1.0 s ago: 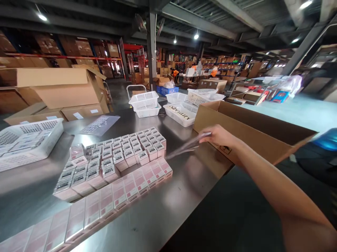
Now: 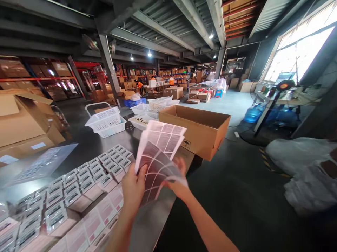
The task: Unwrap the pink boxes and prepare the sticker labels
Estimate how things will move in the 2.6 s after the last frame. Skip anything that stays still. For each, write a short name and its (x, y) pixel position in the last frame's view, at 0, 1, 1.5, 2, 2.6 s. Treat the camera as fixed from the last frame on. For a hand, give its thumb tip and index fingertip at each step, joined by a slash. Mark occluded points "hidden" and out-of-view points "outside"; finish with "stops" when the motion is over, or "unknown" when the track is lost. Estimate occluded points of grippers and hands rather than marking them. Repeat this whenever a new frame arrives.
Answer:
stack of grey label sheets: (158, 160) (136, 211) (117, 231) outside hidden
left hand: (143, 166)/(142, 168) (94, 236)/(94, 223) outside unknown

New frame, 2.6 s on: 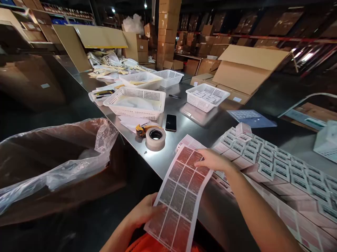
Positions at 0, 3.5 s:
stack of grey label sheets: (180, 196) (235, 210)
left hand: (169, 205)/(171, 202) (196, 200)/(190, 198)
right hand: (194, 164)/(191, 157) (303, 248)/outside

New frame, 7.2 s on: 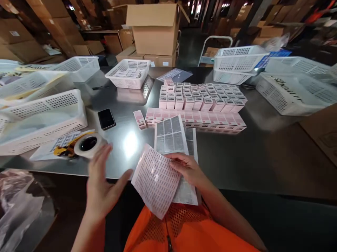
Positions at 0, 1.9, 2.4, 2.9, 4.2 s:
grey label sheet: hidden (102, 183) (174, 139) (180, 153) hidden
white sheet of small stickers: (156, 179) (165, 200) (177, 195) (188, 190) (174, 156)

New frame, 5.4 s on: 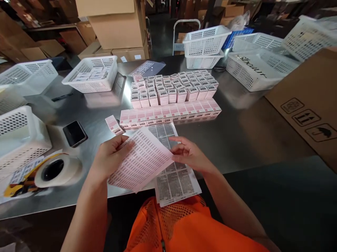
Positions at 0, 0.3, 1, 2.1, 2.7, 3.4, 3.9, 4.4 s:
white sheet of small stickers: (140, 160) (139, 165) (138, 170) (136, 174) (140, 192) (141, 189) (141, 189) (137, 174)
left hand: (135, 141)/(132, 145) (135, 144)/(131, 148) (138, 147)/(132, 154) (136, 145)/(129, 151) (151, 172)/(152, 172) (150, 172)/(152, 172) (150, 172)/(154, 172) (137, 154)/(136, 157)
right hand: (172, 156)/(168, 139) (168, 164)/(166, 156) (169, 163)/(166, 163) (167, 159)/(166, 158) (155, 132)/(159, 136) (155, 134)/(157, 139) (155, 135)/(156, 137) (158, 129)/(164, 132)

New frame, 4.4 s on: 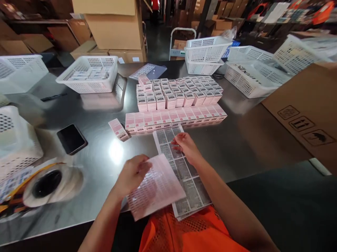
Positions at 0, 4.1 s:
stack of grey label sheets: (180, 170) (190, 194)
white sheet of small stickers: (154, 186) (186, 168)
long open cardboard carton: (306, 115) outside
left hand: (152, 163)/(150, 166) (172, 155)/(165, 149)
right hand: (172, 135)/(176, 137) outside

